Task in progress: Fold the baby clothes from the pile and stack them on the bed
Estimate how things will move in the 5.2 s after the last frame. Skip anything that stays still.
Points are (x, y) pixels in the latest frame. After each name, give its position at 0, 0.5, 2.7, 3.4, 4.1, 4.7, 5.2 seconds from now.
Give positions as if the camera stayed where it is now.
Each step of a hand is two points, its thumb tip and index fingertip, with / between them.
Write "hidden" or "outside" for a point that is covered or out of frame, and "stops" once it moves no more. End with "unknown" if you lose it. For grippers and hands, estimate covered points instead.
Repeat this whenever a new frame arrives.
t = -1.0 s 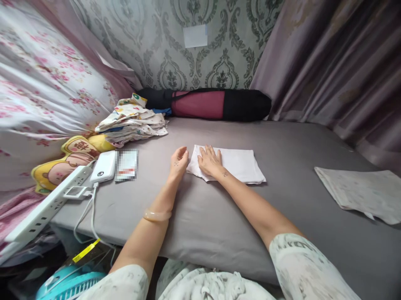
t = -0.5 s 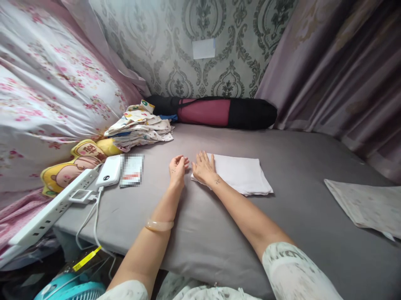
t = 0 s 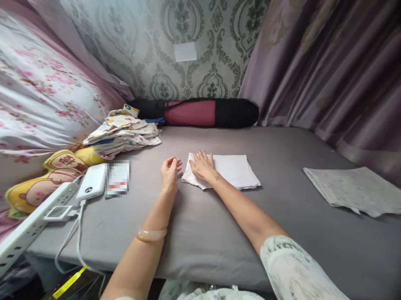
folded white baby garment: (222, 171) (222, 171) (238, 177) (378, 191) (383, 186) (388, 189) (386, 192)
left hand: (176, 159)/(175, 159) (186, 159)/(184, 160) unknown
right hand: (190, 161)/(193, 154) (206, 166)/(207, 157) (257, 169)/(257, 170) (394, 171)/(387, 173) outside unknown

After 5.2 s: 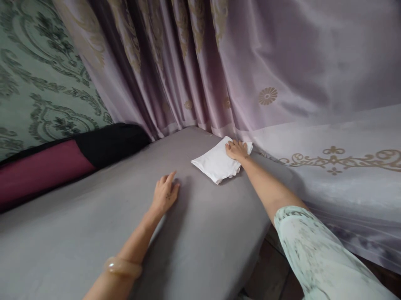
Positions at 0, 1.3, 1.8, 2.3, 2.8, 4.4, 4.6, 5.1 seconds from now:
left hand: (177, 184)/(176, 172) (133, 214)/(135, 203) (134, 214)/(135, 203) stops
right hand: (227, 145)/(228, 143) (198, 168)/(193, 163) (232, 149)/(240, 147) (196, 169)/(194, 163) (170, 183)/(168, 176) (123, 216)/(126, 202) (118, 214)/(121, 202) (75, 201)/(67, 202)

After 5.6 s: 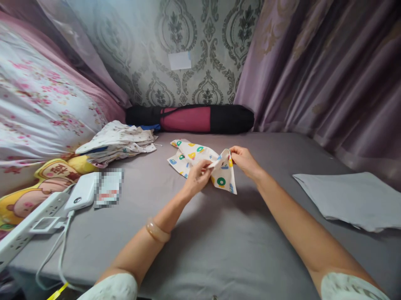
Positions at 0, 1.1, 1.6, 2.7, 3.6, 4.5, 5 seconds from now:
baby shirt with colorful letter print: (204, 163) (212, 159) (216, 157) (217, 146) (223, 126) (219, 204) (212, 205)
left hand: (213, 168)/(214, 166) (194, 164)/(195, 164) (188, 141)/(189, 143) (179, 92)/(179, 97) (182, 87)/(186, 89) (116, 61)/(125, 61) (186, 152)/(188, 154)
right hand: (230, 157)/(227, 155) (228, 140)/(227, 142) (236, 141)/(235, 143) (260, 92)/(252, 95) (267, 88)/(258, 90) (319, 75)/(301, 82) (236, 151)/(232, 152)

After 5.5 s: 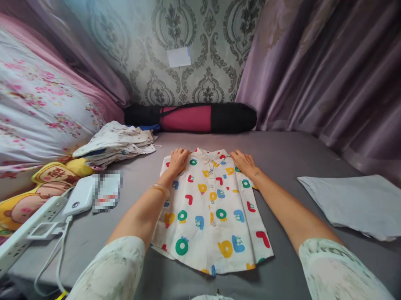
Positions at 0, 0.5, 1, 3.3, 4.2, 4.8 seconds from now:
baby shirt with colorful letter print: (211, 204) (211, 188) (210, 191) (209, 181) stops
left hand: (187, 154)/(189, 154) (189, 145)/(190, 145) (194, 147)/(195, 149) (163, 168)/(159, 172) (170, 202)/(167, 191) (168, 206)/(169, 201)
right hand: (233, 157)/(230, 156) (233, 147)/(229, 148) (224, 146)/(224, 149) (263, 171)/(262, 172) (249, 204)/(248, 192) (251, 208)/(247, 196)

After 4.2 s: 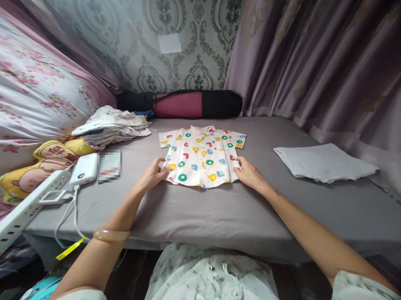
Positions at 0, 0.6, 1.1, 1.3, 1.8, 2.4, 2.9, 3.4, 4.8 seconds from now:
left hand: (170, 169)/(167, 162) (168, 170)/(168, 171) (173, 164)/(171, 166) (205, 170)/(202, 159) (210, 174)/(206, 161) (213, 175)/(211, 161) (215, 134)/(218, 133) (215, 128)/(211, 130) (226, 142)/(223, 137)
right hand: (235, 167)/(235, 160) (237, 170)/(234, 163) (235, 161)/(233, 166) (211, 162)/(210, 152) (209, 165)/(208, 156) (218, 154)/(221, 147) (218, 149)/(223, 142) (218, 149)/(222, 142) (210, 169)/(212, 159)

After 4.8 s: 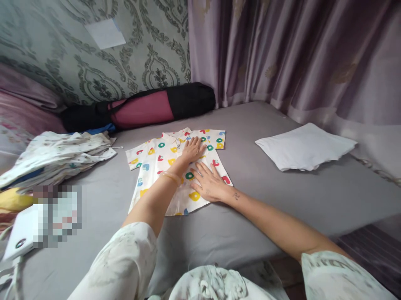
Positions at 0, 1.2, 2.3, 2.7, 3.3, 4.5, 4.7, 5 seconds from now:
left hand: (205, 145)/(201, 139) (225, 140)/(224, 138) (182, 134)/(181, 136) (182, 143)/(178, 134) (187, 152)/(188, 145) (176, 177)/(169, 168) (170, 177)/(162, 170) (167, 177)/(161, 171)
right hand: (191, 185)/(191, 170) (225, 173)/(227, 175) (210, 183)/(200, 172) (200, 184)/(197, 182) (196, 159)/(195, 153) (177, 140)/(182, 132) (176, 141)/(182, 134) (178, 139)/(181, 132)

